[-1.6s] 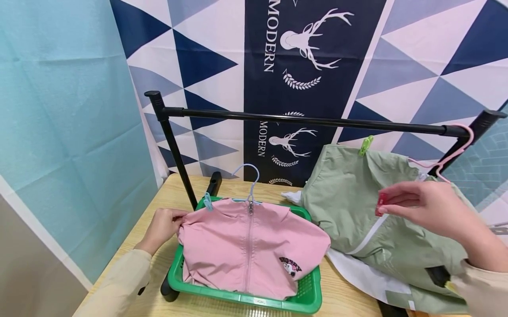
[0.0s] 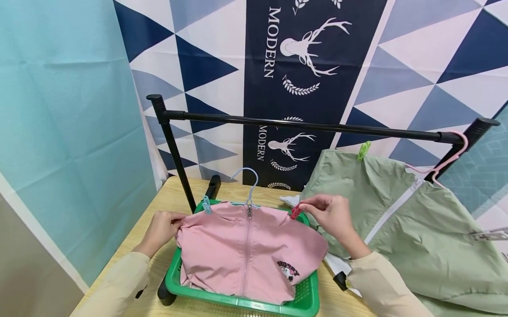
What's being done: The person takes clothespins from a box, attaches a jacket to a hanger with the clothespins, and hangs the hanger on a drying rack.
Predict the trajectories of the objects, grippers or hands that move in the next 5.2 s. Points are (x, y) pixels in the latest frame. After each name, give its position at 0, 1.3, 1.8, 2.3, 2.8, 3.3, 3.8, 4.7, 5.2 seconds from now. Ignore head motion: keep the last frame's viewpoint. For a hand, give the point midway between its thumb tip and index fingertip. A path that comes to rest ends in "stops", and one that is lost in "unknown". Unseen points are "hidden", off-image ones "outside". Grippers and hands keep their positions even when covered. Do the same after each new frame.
pink jacket on a light blue hanger: (248, 251) (248, 251) (249, 248) (251, 239) (259, 217) (293, 190) (319, 191) (331, 209) (374, 175)
red clothespin: (296, 212) (291, 217) (295, 210) (310, 200) (338, 178) (400, 161) (444, 167) (438, 187) outside
left hand: (192, 220) (193, 220) (194, 214) (189, 198) (207, 224) (229, 230) (250, 237) (289, 240) (302, 207)
right hand: (309, 205) (304, 218) (307, 220) (319, 210) (346, 190) (400, 173) (441, 178) (444, 199) outside

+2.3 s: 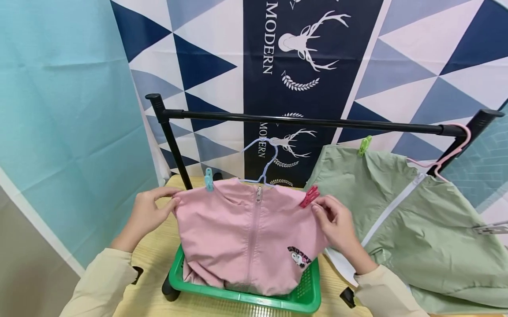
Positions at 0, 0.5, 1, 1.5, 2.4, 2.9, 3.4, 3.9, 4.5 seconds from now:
pink jacket on a light blue hanger: (252, 236) (259, 214) (292, 187) (319, 187) (331, 205) (374, 171) (428, 178) (416, 215) (397, 232)
red clothespin: (310, 196) (337, 174) (400, 155) (445, 161) (440, 181) outside outside outside outside
left hand: (189, 195) (208, 221) (229, 227) (251, 234) (290, 236) (303, 203) (351, 186) (367, 224) (357, 254)
right hand: (319, 206) (346, 185) (400, 167) (442, 172) (446, 193) outside unknown

